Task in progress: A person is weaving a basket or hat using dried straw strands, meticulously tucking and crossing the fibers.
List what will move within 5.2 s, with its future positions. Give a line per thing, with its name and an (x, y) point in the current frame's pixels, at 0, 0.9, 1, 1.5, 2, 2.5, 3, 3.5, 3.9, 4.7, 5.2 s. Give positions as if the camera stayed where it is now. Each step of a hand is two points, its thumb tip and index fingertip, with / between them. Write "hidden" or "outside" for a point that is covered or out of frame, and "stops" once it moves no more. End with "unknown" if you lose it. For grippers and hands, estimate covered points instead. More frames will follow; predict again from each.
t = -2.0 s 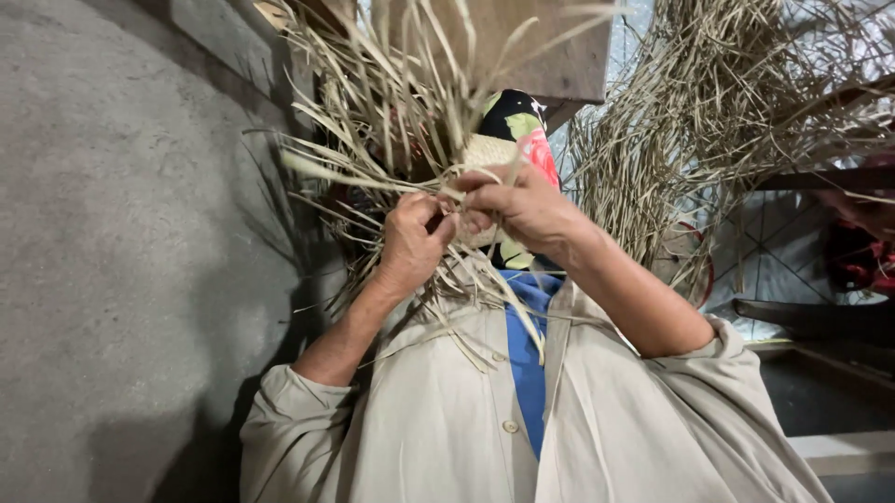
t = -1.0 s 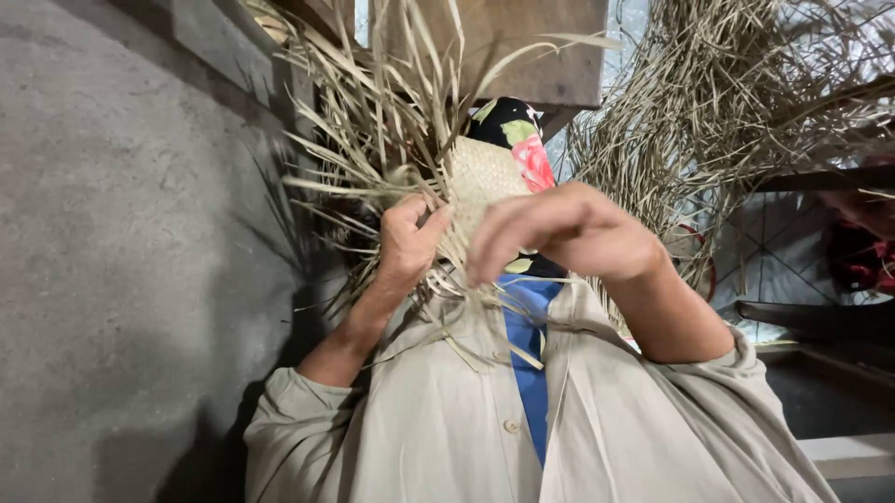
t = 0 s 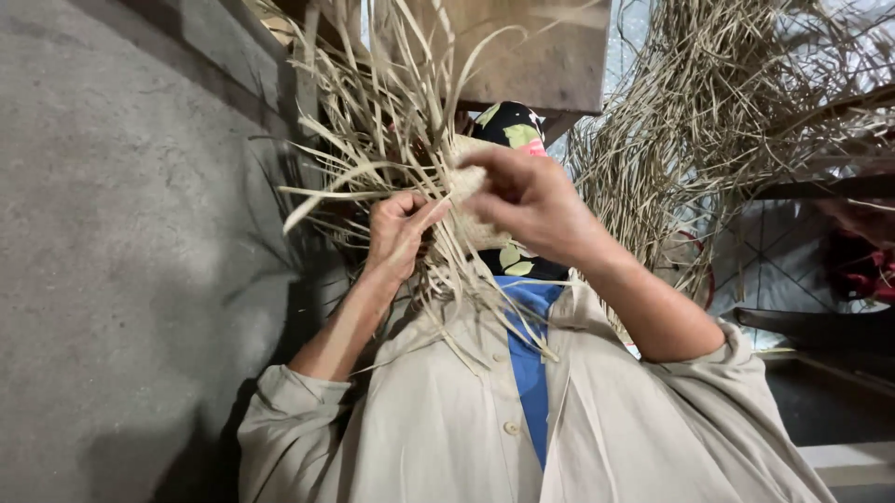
partly woven straw basket: (467, 182) (475, 168) (474, 162) (470, 159) (474, 167) (477, 182) (476, 170) (475, 166) (477, 179) (482, 175) (475, 172)
left hand: (453, 199)/(441, 209) (444, 221)/(444, 217) (442, 224)/(443, 220) (436, 212)/(442, 209) (437, 210)/(449, 210) (451, 216)/(451, 214) (459, 221)/(452, 216) (453, 214)/(453, 220) (455, 209)/(454, 216) (464, 224)/(463, 220) (457, 213)/(447, 232)
right hand: (472, 210)/(457, 171) (444, 215)/(436, 193) (431, 212)/(422, 205) (429, 189)/(429, 189) (439, 229)/(435, 224) (459, 238)/(462, 236) (467, 207)/(451, 198) (456, 222)/(454, 207) (485, 232)/(486, 232) (471, 213)/(467, 210) (474, 206)/(478, 205)

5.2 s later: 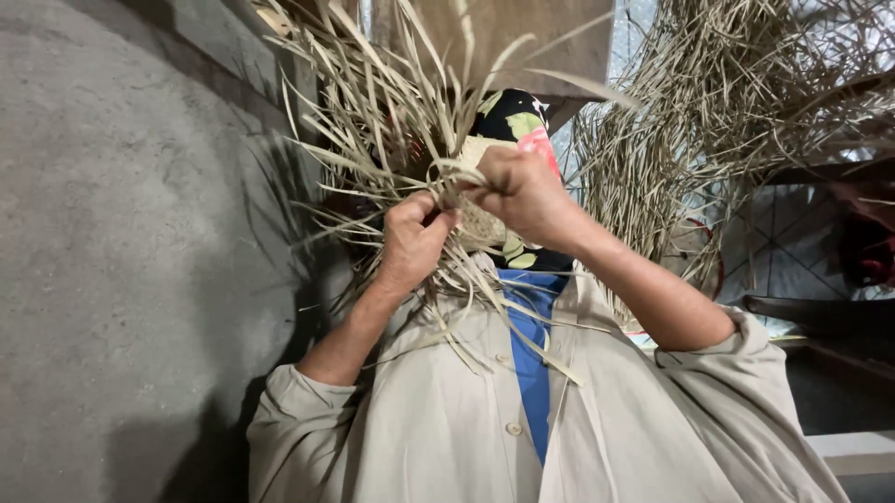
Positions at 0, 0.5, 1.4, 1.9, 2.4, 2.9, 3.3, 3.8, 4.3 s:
partly woven straw basket: (473, 165) (474, 162) (473, 164) (473, 160) (475, 177) (479, 160) (476, 152) (474, 141) (472, 148)
left hand: (455, 208)/(446, 227) (448, 207)/(438, 227) (461, 196)/(449, 197) (433, 201)/(439, 205) (444, 199)/(427, 228) (444, 197)/(440, 200) (451, 206)/(453, 206) (448, 200)/(448, 197) (447, 198)/(451, 206)
right hand: (472, 200)/(476, 199) (442, 199)/(441, 193) (458, 216)/(449, 193) (450, 236)/(453, 231) (452, 237)/(469, 254) (453, 209)/(470, 233) (443, 199)/(436, 177) (446, 186)/(432, 182) (449, 218)/(445, 215)

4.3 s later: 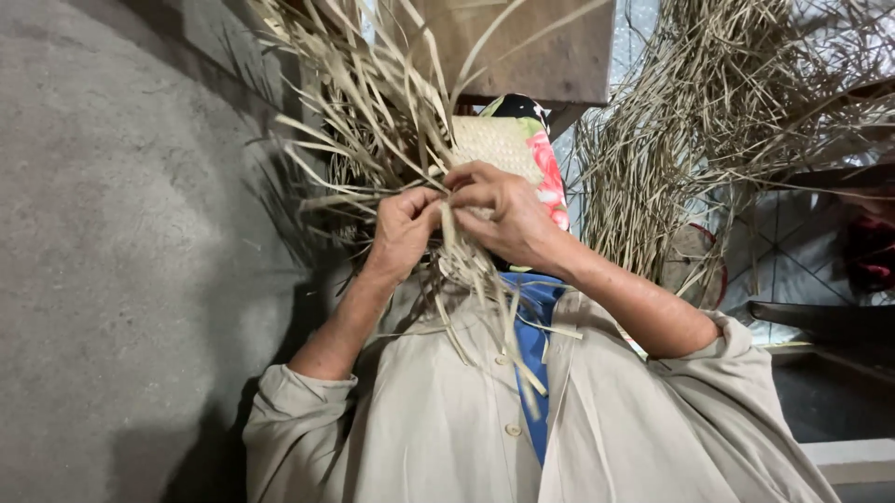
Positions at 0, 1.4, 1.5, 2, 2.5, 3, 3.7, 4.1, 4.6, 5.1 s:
right hand: (450, 219)/(446, 216) (449, 196)/(460, 198) (435, 206)/(433, 192) (492, 212)/(480, 215) (477, 206)/(471, 203) (461, 207)/(462, 198) (452, 207)/(455, 192) (507, 269)/(481, 270) (454, 201)/(445, 177) (445, 244)/(446, 234)

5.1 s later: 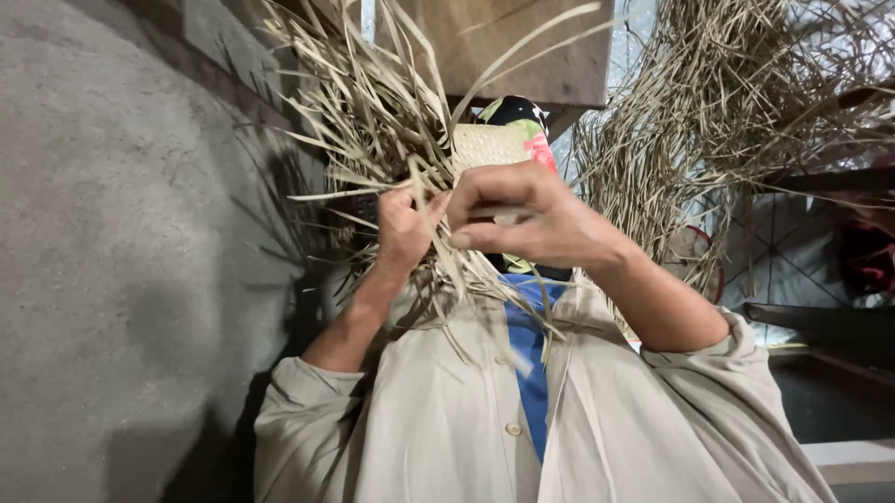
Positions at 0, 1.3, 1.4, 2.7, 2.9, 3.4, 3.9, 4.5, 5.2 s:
left hand: (458, 196)/(446, 209) (438, 215)/(446, 208) (447, 206)/(445, 202) (455, 217)/(457, 210) (456, 215)/(455, 211) (444, 210)/(446, 207) (455, 209)/(453, 221) (463, 213)/(453, 227) (452, 166)/(448, 183)
right hand: (445, 244)/(447, 234) (434, 202)/(427, 197) (438, 197)/(428, 191) (461, 226)/(454, 229) (458, 211)/(441, 208) (452, 188)/(457, 204) (475, 235)/(478, 224) (457, 203)/(457, 190) (481, 255)/(482, 244)

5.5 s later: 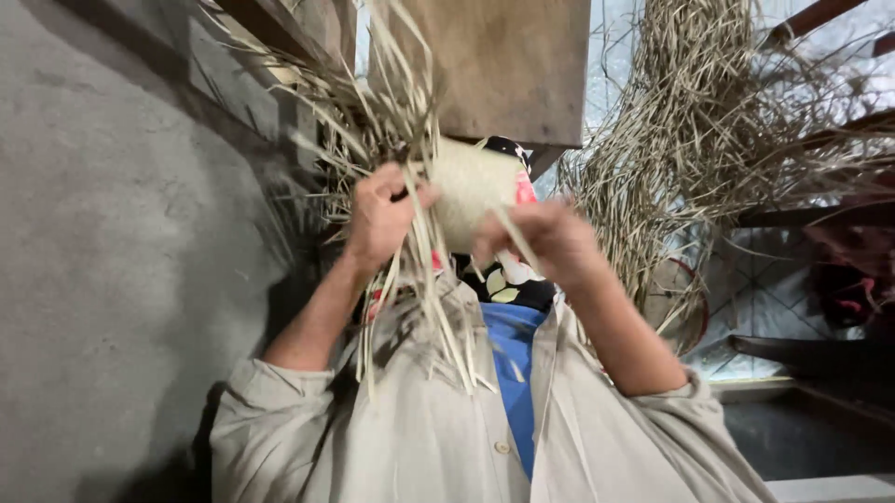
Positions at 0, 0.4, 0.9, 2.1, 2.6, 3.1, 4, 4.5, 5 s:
partly woven straw basket: (459, 187) (455, 188) (457, 210) (436, 205) (447, 226) (454, 209) (450, 197) (452, 210) (457, 209)
left hand: (440, 186)/(418, 201) (438, 225)/(425, 239) (440, 233)/(433, 242) (416, 251)/(414, 241) (419, 235)/(411, 254) (421, 260)/(420, 257) (417, 254)/(420, 261) (428, 248)/(428, 246) (425, 251)/(429, 247)
right hand: (528, 213)/(471, 248) (425, 254)/(414, 250) (409, 109)/(396, 63) (411, 255)/(406, 247) (405, 337)/(397, 313) (441, 253)/(444, 243) (421, 233)/(410, 232) (434, 260)/(430, 249) (440, 258)/(431, 256)

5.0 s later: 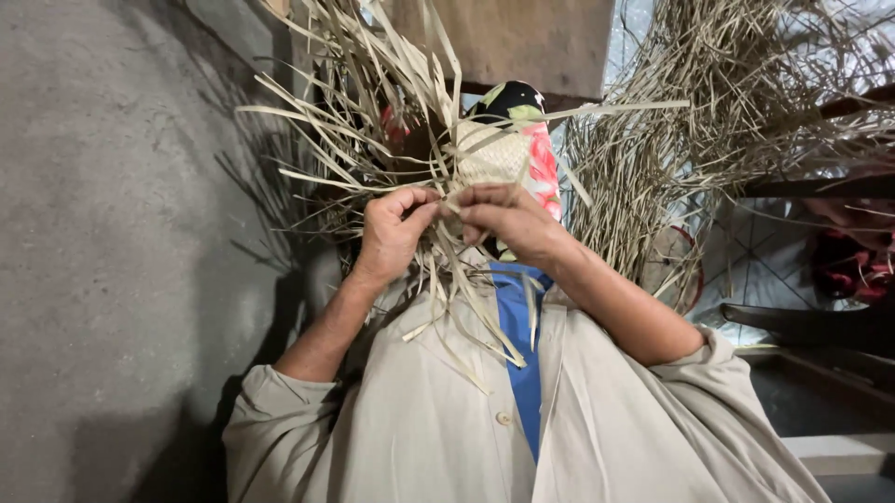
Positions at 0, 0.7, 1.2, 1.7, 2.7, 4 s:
left hand: (438, 205)/(443, 200) (442, 204)/(449, 204) (447, 203)/(441, 213) (455, 209)/(451, 212) (440, 186)/(442, 201) (437, 198)/(432, 197)
right hand: (456, 212)/(446, 210) (443, 205)/(448, 190) (479, 228)/(483, 236) (476, 201)/(468, 194) (451, 211)/(456, 202) (450, 207)/(441, 196)

